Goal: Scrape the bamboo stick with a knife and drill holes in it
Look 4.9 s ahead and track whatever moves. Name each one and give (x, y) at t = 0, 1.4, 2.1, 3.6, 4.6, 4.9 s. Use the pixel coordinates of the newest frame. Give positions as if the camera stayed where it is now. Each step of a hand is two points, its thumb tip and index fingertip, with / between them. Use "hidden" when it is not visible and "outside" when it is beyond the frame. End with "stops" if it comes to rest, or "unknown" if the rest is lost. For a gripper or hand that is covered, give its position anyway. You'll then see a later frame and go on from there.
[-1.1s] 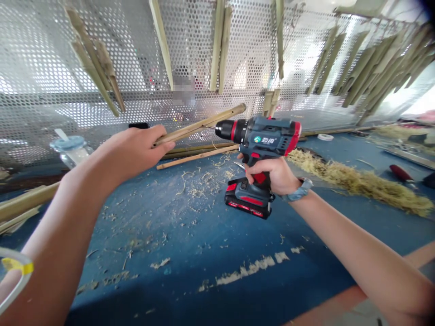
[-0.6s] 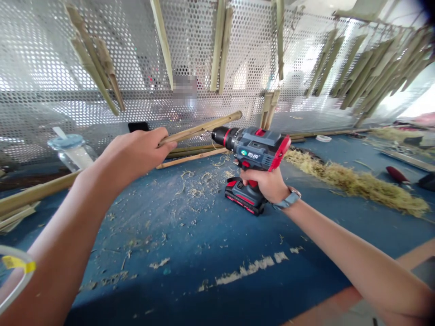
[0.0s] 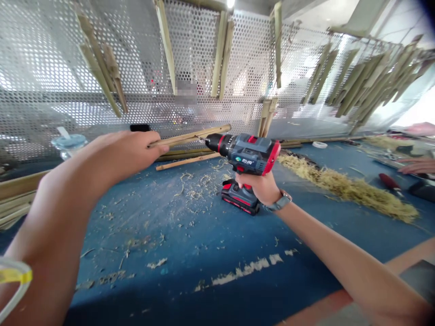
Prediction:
long bamboo stick with drilled holes: (167, 142) (173, 147) (162, 155) (175, 139) (182, 142) (181, 143)
left hand: (167, 146)/(153, 153) (177, 160)/(176, 150) (167, 159)/(160, 162) (175, 145)/(171, 149) (181, 147)/(176, 153) (180, 147)/(175, 155)
right hand: (237, 179)/(244, 180) (241, 171)/(244, 172) (241, 173)/(240, 170) (236, 180)/(240, 183) (231, 183)/(235, 183) (228, 183)/(232, 180)

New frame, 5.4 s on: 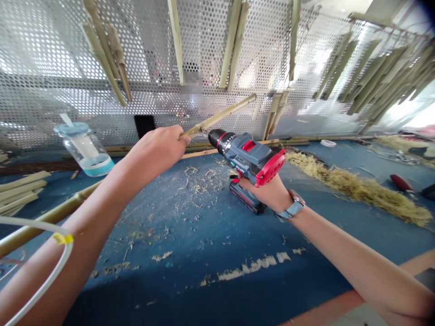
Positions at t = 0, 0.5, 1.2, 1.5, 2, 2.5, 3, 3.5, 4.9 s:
red and grey cordless drill: (249, 165) (251, 165) (251, 165) (248, 166) (240, 170) (247, 167) (258, 161) (257, 162) (267, 169)
long bamboo stick with drilled holes: (189, 134) (187, 134) (184, 132) (187, 134) (186, 138) (190, 138) (191, 133) (189, 131) (198, 124)
left hand: (188, 138)/(181, 147) (186, 138)/(179, 145) (183, 137)/(175, 146) (184, 138)/(177, 147) (183, 141)/(178, 147) (185, 145)/(177, 145) (189, 140)/(183, 144) (186, 137)/(180, 143) (197, 128)/(195, 139)
right hand: (233, 176)/(234, 168) (238, 179)/(238, 172) (237, 179)/(238, 173) (234, 178)/(234, 173) (227, 184)/(229, 180) (235, 178)/(236, 176) (246, 174)/(247, 172) (246, 176)/(244, 171) (243, 181)/(247, 189)

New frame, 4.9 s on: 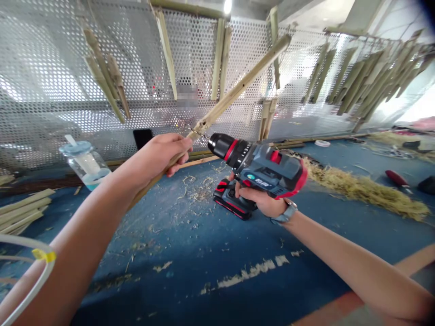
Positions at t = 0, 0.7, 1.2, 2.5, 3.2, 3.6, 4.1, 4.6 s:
right hand: (236, 188)/(240, 195) (239, 181)/(243, 185) (238, 180)/(244, 185) (237, 180)/(239, 180) (235, 182)/(238, 183) (235, 184)/(234, 181) stops

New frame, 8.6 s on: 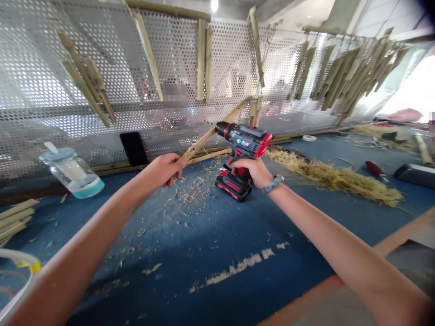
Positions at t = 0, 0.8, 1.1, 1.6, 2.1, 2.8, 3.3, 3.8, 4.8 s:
red and grey cordless drill: (242, 156) (238, 155) (239, 156) (233, 162) stops
long bamboo stick with drilled holes: (184, 159) (197, 175) (172, 156) (169, 148) (163, 152) (152, 176) (150, 178) (149, 178) (154, 181)
left hand: (186, 164)/(180, 172) (207, 174)/(202, 179) (181, 158)/(176, 163) (176, 148)/(173, 153) (178, 145)/(172, 150) (179, 146)/(176, 153) (178, 146)/(174, 154) (177, 147)/(174, 154) (181, 149)/(179, 158)
right hand: (232, 164)/(231, 163) (225, 159)/(226, 156) (228, 163)/(228, 159) (224, 173)/(225, 172) (223, 173)/(224, 170) (224, 175)/(225, 171) (224, 174)/(225, 170) (222, 174)/(227, 172) (224, 173)/(227, 174)

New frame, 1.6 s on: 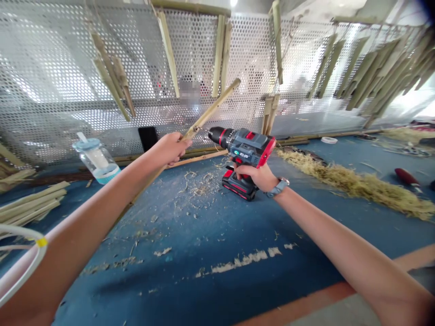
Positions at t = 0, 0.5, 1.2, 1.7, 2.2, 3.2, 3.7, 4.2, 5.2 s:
long bamboo stick with drilled holes: (183, 142) (178, 145) (166, 167) (164, 169) (164, 169) (168, 172) (168, 176) (166, 178) (171, 186)
left hand: (190, 142)/(186, 147) (191, 139)/(186, 144) (192, 140)/(190, 147) (192, 141)/(188, 148) (191, 142)/(188, 147) (195, 143)/(192, 151) (199, 147)/(194, 154) (196, 150)/(190, 155) (201, 159)/(198, 169)

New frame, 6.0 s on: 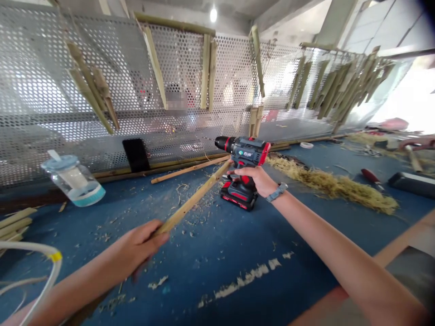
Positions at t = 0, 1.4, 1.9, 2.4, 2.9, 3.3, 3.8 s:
long bamboo stick with drilled holes: (166, 227) (181, 147) (181, 149) (181, 149) (181, 151) (185, 152) (184, 153)
left hand: (174, 238)/(160, 249) (184, 152)/(182, 155) (185, 154)/(181, 155) (184, 154)/(180, 154) (185, 155)/(181, 155) (188, 155)/(185, 157) (188, 156)/(185, 160)
right hand: (234, 172)/(230, 162) (235, 182)/(242, 184) (237, 179)/(245, 185) (237, 181)/(246, 186) (235, 179)/(242, 184) (235, 180)/(234, 178) (230, 182)/(231, 177)

